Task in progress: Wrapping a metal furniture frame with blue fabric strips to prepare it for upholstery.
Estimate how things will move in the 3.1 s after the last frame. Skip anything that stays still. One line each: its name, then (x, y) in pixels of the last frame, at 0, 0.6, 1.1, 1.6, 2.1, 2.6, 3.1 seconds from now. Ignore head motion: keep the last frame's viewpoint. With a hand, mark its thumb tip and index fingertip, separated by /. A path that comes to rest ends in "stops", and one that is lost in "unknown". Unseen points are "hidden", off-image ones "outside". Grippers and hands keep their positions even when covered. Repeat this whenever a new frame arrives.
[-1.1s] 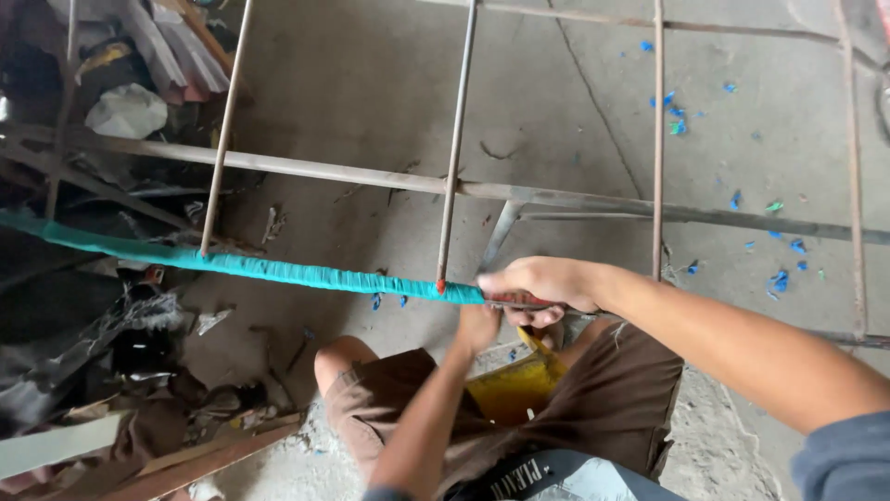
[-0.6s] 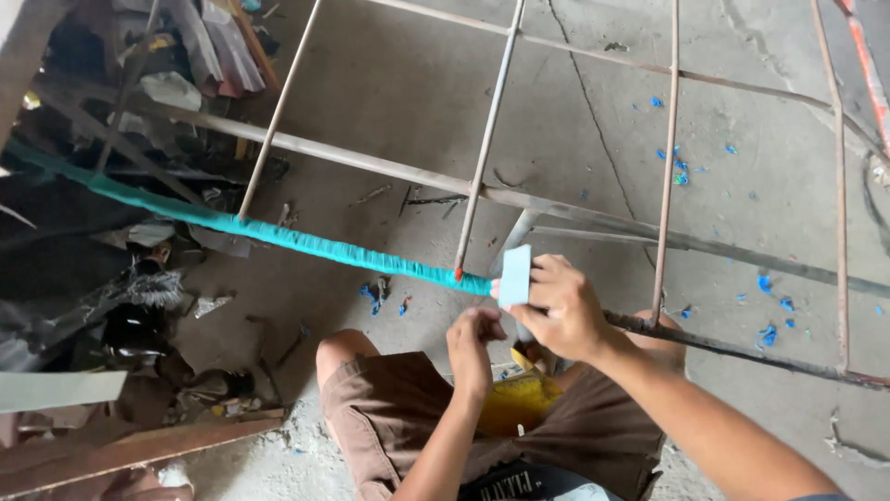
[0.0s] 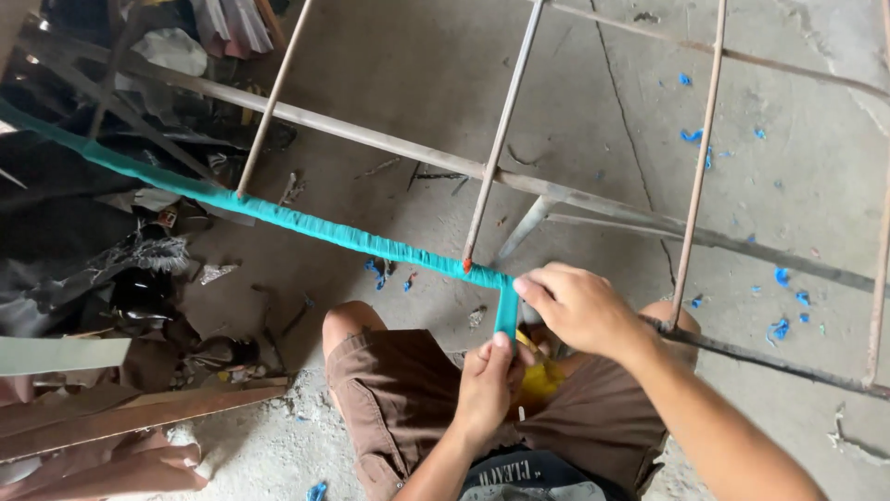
roll of blue fabric strip: (506, 320) (527, 248) (540, 283) (513, 298) (532, 344) (551, 251) (561, 311)
left hand: (502, 331)/(530, 364) (539, 249)/(528, 245) (483, 306)/(482, 305) (506, 307)/(507, 318) (542, 359)/(539, 399) (557, 267)/(560, 250) (516, 279)/(558, 332)
right hand: (523, 283)/(527, 287) (506, 255)/(526, 302) (523, 300)/(516, 267) (539, 297)/(525, 267) (536, 294)/(537, 300) (534, 260)/(544, 300) (552, 309)/(552, 317)

